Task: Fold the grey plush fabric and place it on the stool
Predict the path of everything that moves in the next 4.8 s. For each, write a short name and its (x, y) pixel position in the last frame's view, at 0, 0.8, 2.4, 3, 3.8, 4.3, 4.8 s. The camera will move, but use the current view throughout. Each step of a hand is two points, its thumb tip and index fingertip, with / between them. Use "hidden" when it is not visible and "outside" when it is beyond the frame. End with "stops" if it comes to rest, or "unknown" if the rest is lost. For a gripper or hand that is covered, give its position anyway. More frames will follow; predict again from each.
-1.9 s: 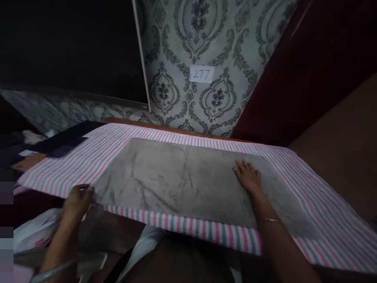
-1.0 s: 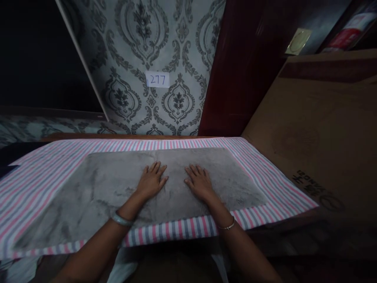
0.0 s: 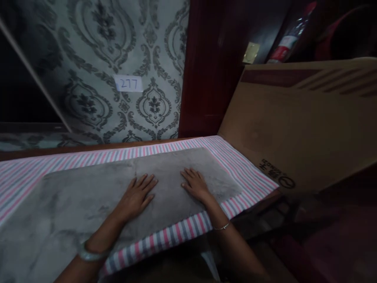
grey plush fabric: (131, 200) (133, 194) (112, 209) (95, 213) (102, 217) (102, 217) (98, 215)
left hand: (152, 194)/(157, 181) (155, 195)/(163, 183) (128, 189)/(129, 177) (33, 226)/(39, 214) (47, 194)/(43, 191) (34, 205)/(35, 204) (4, 239)/outside
right hand: (183, 184)/(181, 173) (229, 175)/(230, 177) (182, 175)/(181, 174) (186, 181)/(187, 178) stops

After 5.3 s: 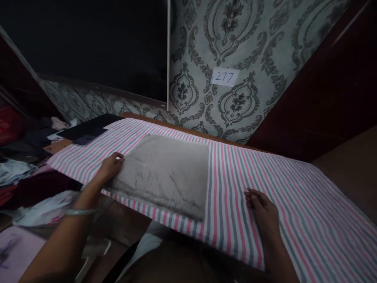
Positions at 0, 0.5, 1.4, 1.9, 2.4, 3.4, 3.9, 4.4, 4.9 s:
grey plush fabric: (166, 173) (166, 169) (169, 168) (169, 168) (169, 168) (162, 169) (157, 178) (200, 159) (234, 112)
left hand: (122, 159)/(123, 158) (119, 160)/(119, 158) (153, 144)/(153, 138) (160, 159)/(162, 150) (160, 174)/(161, 163) (176, 194)/(189, 182) unknown

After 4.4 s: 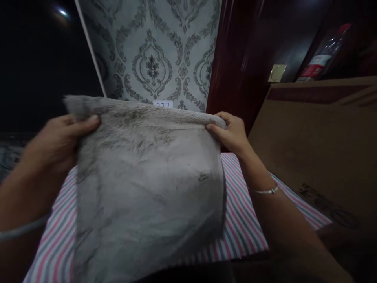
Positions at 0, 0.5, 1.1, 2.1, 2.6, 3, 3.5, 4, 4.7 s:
grey plush fabric: (150, 185) (167, 139) (172, 201) stops
left hand: (105, 125)/(100, 120) (128, 141)/(125, 136) (154, 188)/(158, 177) (171, 176)/(175, 170) (165, 171)/(162, 166) (172, 174)/(171, 167) (167, 190)/(168, 180) (169, 196)/(174, 186) (163, 172)/(160, 166)
right hand: (208, 124)/(209, 124) (228, 142)/(226, 135) (190, 185)/(185, 175) (191, 166)/(194, 161) (174, 173)/(178, 166) (195, 176)/(199, 169) (173, 192)/(176, 180) (196, 191)/(198, 180) (184, 165)/(188, 160)

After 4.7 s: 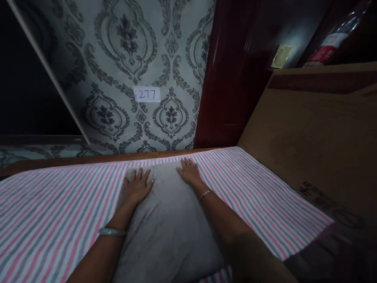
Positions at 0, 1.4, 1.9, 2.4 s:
grey plush fabric: (166, 214) (166, 214) (166, 214) (161, 227)
left hand: (152, 179)/(148, 170) (149, 259)/(156, 230) outside/(99, 270) outside/(106, 276)
right hand: (177, 168)/(181, 161) (208, 242)/(203, 218) (233, 255)/(220, 231) (229, 241)/(218, 232)

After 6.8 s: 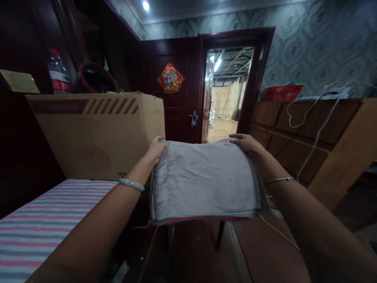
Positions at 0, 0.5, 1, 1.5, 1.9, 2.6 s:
left hand: (168, 147)/(165, 138) (167, 150)/(167, 143) (168, 149)/(167, 143) (195, 166)/(188, 152) (197, 172)/(186, 153) (168, 175)/(166, 159)
right hand: (228, 142)/(226, 138) (230, 146)/(231, 141) (227, 145)/(226, 143) (192, 157)/(191, 151) (205, 154)/(206, 150) (214, 153)/(216, 148)

